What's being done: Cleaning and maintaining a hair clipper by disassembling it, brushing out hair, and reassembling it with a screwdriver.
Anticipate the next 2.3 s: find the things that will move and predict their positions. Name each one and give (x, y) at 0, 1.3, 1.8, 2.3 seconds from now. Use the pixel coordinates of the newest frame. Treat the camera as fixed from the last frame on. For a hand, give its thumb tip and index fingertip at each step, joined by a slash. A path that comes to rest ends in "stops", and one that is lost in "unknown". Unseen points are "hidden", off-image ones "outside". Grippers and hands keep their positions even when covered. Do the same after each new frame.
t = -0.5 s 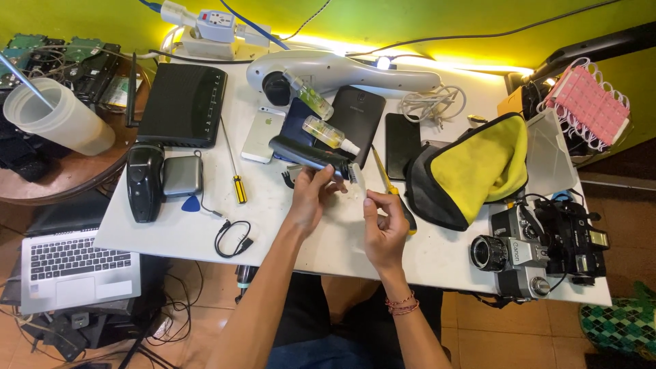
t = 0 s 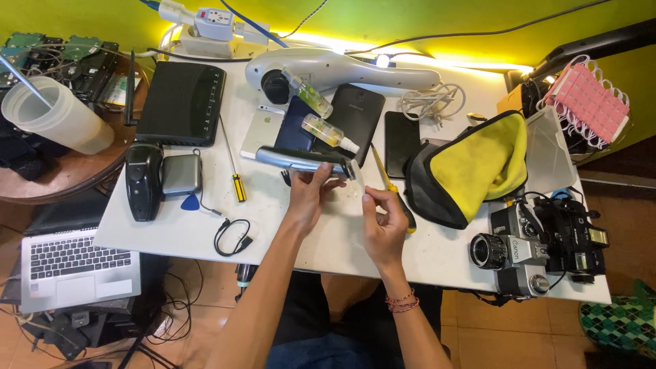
small white cleaning brush: (361, 181) (351, 192) (367, 183) (363, 177)
left hand: (329, 160)/(328, 161) (309, 157)/(316, 165) (311, 158)/(321, 159) (316, 160)/(321, 158)
right hand: (370, 196)/(368, 190) (359, 204)/(358, 201) (375, 200)/(372, 195) (369, 194)/(368, 188)

